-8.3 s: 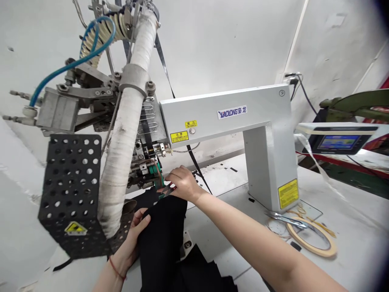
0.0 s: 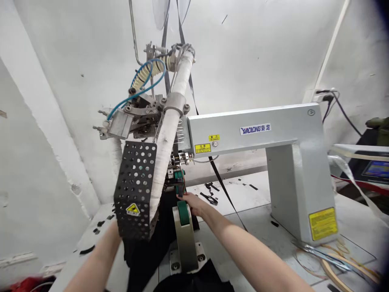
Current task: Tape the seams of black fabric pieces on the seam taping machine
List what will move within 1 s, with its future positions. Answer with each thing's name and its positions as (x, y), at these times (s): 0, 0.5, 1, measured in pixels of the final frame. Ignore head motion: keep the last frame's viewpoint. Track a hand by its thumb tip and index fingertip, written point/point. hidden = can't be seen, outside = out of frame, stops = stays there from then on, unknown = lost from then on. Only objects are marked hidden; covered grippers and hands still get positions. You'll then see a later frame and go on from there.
black fabric piece: (152, 242) (155, 235) (159, 229)

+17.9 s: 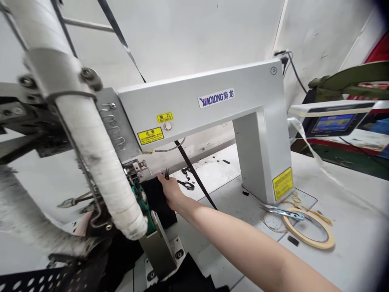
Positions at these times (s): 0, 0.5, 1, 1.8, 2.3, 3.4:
small thread snips: hidden (165, 197) (172, 197) (171, 201) outside hidden
black fabric piece: hidden hidden (138, 241) (143, 219) outside outside

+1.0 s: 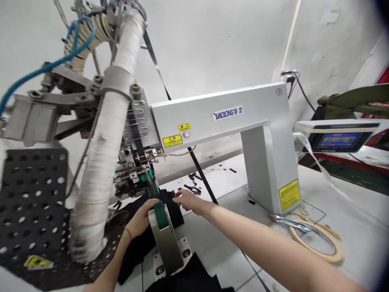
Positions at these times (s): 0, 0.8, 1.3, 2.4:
small thread snips: (177, 195) (176, 198) outside hidden
black fabric piece: (143, 231) (149, 210) outside outside
right hand: (173, 200)/(176, 199) (173, 203)/(173, 196) outside outside

